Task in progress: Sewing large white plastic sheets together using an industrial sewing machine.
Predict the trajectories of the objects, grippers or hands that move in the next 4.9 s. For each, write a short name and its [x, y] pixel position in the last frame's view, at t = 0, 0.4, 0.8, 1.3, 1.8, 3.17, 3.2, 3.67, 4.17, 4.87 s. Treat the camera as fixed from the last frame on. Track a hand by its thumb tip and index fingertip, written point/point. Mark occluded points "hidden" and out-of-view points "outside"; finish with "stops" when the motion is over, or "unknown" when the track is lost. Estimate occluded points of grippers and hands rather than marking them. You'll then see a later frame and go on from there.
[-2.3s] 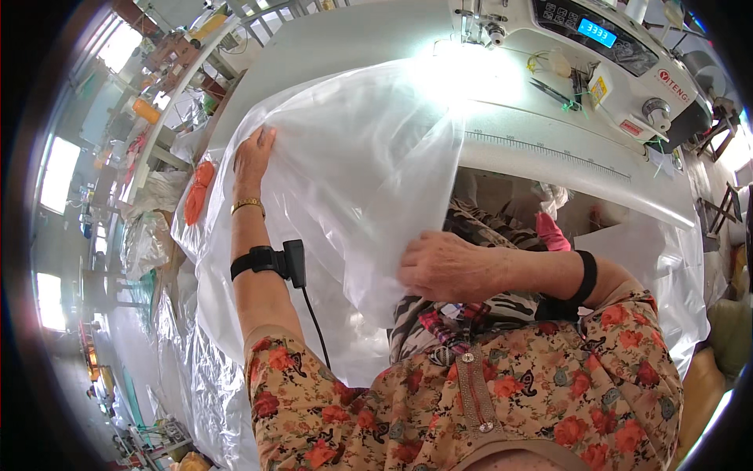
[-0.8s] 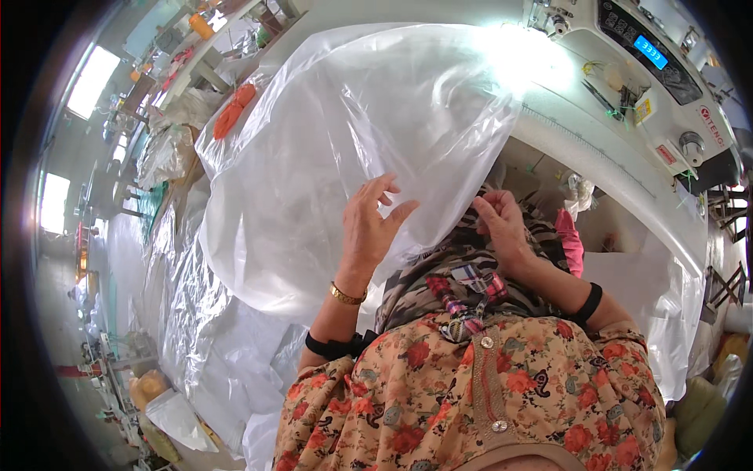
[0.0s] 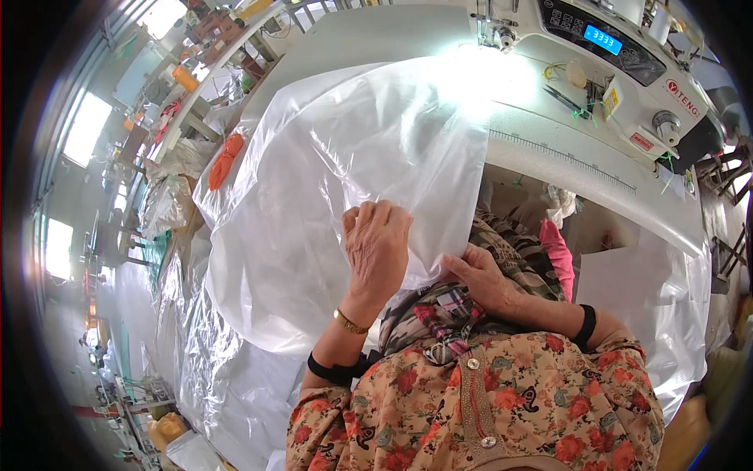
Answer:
large translucent white plastic sheet: [341, 188] [345, 191] [344, 194] [346, 194] [344, 192] [348, 195] [347, 197] [335, 206] [331, 202] [336, 199]
left hand: [414, 221]/[407, 218] [431, 232]/[419, 233] [422, 233]/[417, 238] [407, 233]/[402, 238] [409, 233]/[405, 241] [440, 253]/[440, 252] [441, 254]/[439, 252] [429, 246]/[416, 259] [429, 263]/[429, 260] [406, 275]/[409, 232]
right hand: [442, 256]/[432, 259] [451, 255]/[438, 253] [432, 227]/[421, 228] [435, 234]/[424, 238] [437, 236]/[425, 238] [440, 270]/[435, 269] [440, 273]/[435, 272] [444, 274]/[439, 265] [488, 102]/[481, 100] [466, 96]/[469, 94]

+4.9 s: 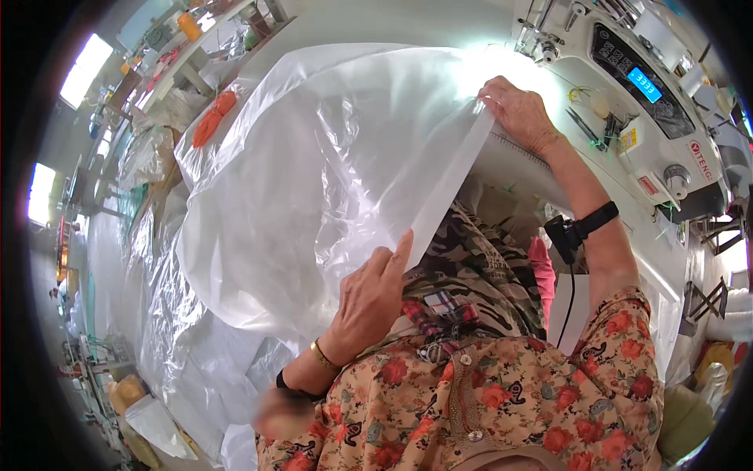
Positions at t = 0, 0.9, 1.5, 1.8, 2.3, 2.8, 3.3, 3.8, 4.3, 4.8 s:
large translucent white plastic sheet: [329, 183] [376, 162] [368, 136] [357, 126] [342, 123] [331, 138] [381, 134] [382, 138] [403, 144] [399, 152]
left hand: [394, 277]/[405, 233] [462, 275]/[457, 277] [444, 225]/[447, 223] [464, 179]/[462, 178] [492, 106]/[485, 112] [415, 94]/[402, 71] [404, 72]/[394, 54] [405, 72]/[397, 54] [403, 72]/[393, 55] [426, 103]/[417, 83]
right hand: [488, 99]/[490, 97] [492, 116]/[501, 106] [487, 116]/[498, 95] [488, 117]/[500, 97] [500, 115]/[496, 99] [511, 105]/[517, 83] [413, 214]/[409, 217] [407, 196]/[406, 215] [450, 285]/[424, 255] [478, 224]/[488, 211]

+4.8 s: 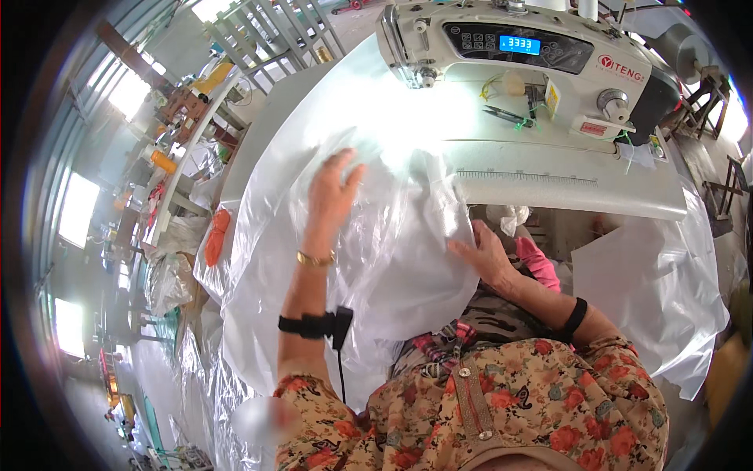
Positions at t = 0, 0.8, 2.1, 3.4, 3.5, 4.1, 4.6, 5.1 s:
large translucent white plastic sheet: [365, 218] [316, 249] [326, 256] [324, 279] [318, 283] [317, 279] [317, 267] [308, 227]
left hand: [362, 172]/[351, 158] [377, 278]/[376, 284] [367, 307]/[369, 291] [385, 319]/[387, 317] [391, 321]/[392, 320] [402, 324]/[403, 331] [328, 310]/[328, 316] [351, 344]/[362, 331]
right hand: [454, 248]/[462, 232] [402, 281]/[405, 271] [406, 303]/[414, 311] [461, 361]/[453, 352] [448, 374]/[440, 364] [411, 381]/[404, 375] [413, 270]/[413, 251] [320, 332]/[304, 323]

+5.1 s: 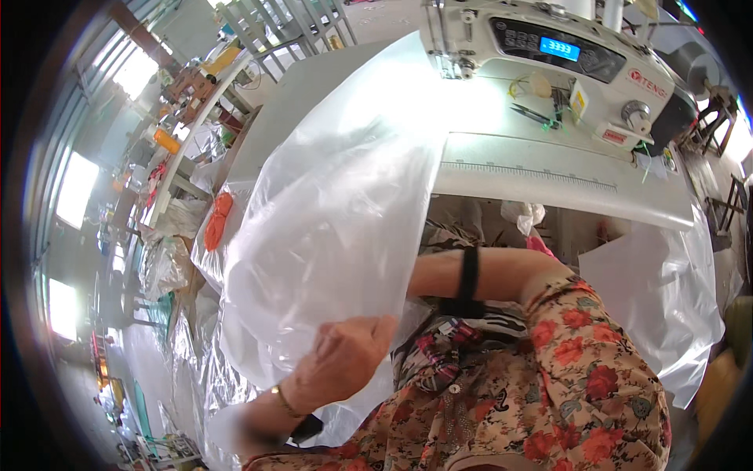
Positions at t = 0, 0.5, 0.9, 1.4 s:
large translucent white plastic sheet: [329, 212] [324, 244] [331, 259] [329, 262]
left hand: [374, 339]/[386, 325] [399, 342]/[401, 327] [404, 350]/[406, 311] [402, 346]/[396, 307]
right hand: [335, 325]/[317, 315] [455, 169]/[443, 165] [454, 150]/[448, 148] [445, 145]/[442, 140]

